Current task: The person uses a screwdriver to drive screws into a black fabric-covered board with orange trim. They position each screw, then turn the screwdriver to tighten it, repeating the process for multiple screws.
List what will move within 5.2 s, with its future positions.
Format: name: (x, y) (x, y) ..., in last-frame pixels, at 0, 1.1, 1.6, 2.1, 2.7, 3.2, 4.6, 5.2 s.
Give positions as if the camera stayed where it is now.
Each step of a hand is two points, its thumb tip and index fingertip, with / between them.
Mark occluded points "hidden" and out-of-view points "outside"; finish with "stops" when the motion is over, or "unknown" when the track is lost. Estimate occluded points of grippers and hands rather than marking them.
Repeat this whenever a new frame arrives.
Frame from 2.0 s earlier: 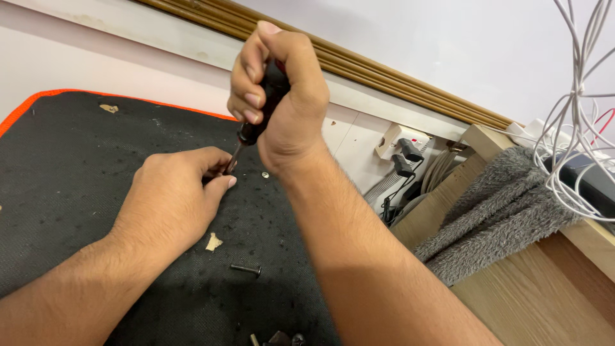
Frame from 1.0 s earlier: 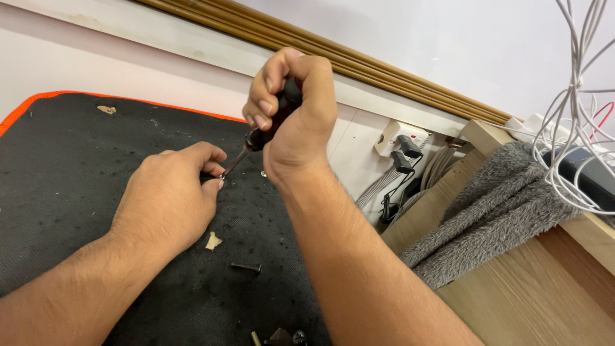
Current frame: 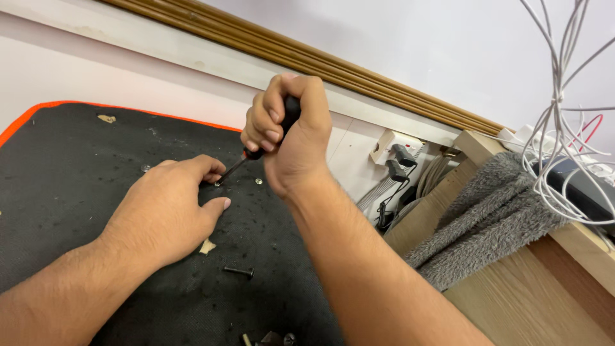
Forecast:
black and red screwdriver: (261, 142) (258, 144) (245, 154) (262, 148) (265, 140) (257, 141) stops
left hand: (228, 203)/(219, 173) (227, 203)/(213, 160) (232, 207)/(221, 169) (232, 208)/(223, 174) (236, 207)/(226, 169) (232, 208)/(220, 168) (228, 205)/(218, 170) (230, 208)/(219, 174)
right hand: (292, 70)/(287, 114) (286, 66)/(274, 109) (294, 79)/(271, 118) (309, 78)/(293, 112) (287, 72)/(281, 108) (284, 65)/(275, 103) (274, 78)/(256, 110) (280, 74)/(271, 112)

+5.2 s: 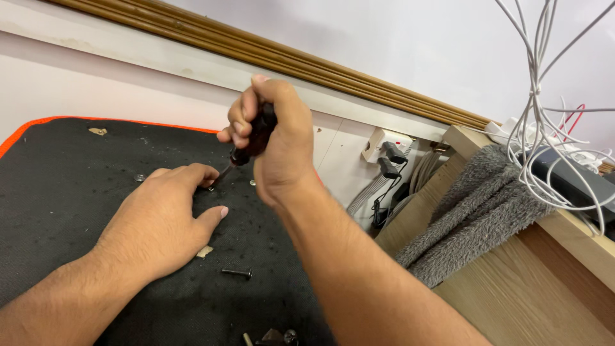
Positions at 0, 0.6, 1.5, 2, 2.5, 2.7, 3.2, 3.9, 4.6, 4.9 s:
black and red screwdriver: (247, 147) (250, 161) (252, 149) (246, 156) (297, 138) (288, 139) (282, 139) (272, 140) (276, 153) (282, 149)
small silver-headed screw: (253, 183) (253, 183) (253, 183) (253, 183) (253, 183) (253, 183) (251, 184) (250, 190) (252, 197) (255, 194)
left hand: (222, 212)/(210, 178) (221, 214)/(211, 178) (217, 210)/(204, 171) (214, 214)/(201, 178) (219, 211)/(205, 176) (216, 214)/(203, 181) (216, 216)/(203, 184) (210, 215)/(209, 190) (216, 231)/(206, 209) (219, 229)/(209, 203)
right hand: (264, 77)/(257, 116) (291, 102)/(275, 132) (273, 80)/(272, 121) (282, 85)/(275, 120) (325, 68)/(322, 97) (311, 70)/(311, 99) (300, 68)/(299, 97) (285, 73)/(281, 92) (291, 81)/(289, 109) (317, 68)/(295, 114)

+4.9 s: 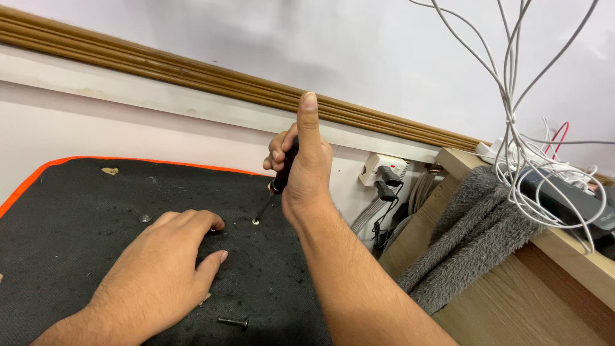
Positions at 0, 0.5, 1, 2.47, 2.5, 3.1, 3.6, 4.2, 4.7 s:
black and red screwdriver: (281, 178) (282, 169) (282, 170) (278, 168) (278, 167) (287, 157) (158, 236) (182, 263) (183, 267)
left hand: (221, 257)/(211, 232) (223, 256)/(214, 233) (223, 256)/(213, 233) (221, 253)/(213, 227) (220, 254)/(213, 227) (226, 224)/(210, 199) (157, 175)/(156, 164) (209, 220)/(184, 202) (210, 227)/(191, 200)
right hand: (311, 102)/(292, 144) (332, 106)/(285, 129) (290, 116)/(295, 121) (264, 193)/(273, 175) (264, 193)/(274, 175) (263, 179)/(276, 160) (190, 215)/(175, 233) (257, 219)/(265, 208) (257, 216)/(257, 196)

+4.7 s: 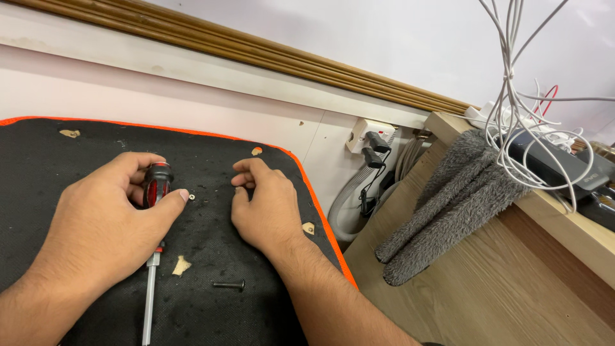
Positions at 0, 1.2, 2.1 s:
black and red screwdriver: (156, 242) (157, 265) (156, 267)
left hand: (183, 199)/(160, 171) (184, 212)/(171, 200) (123, 182)/(117, 168)

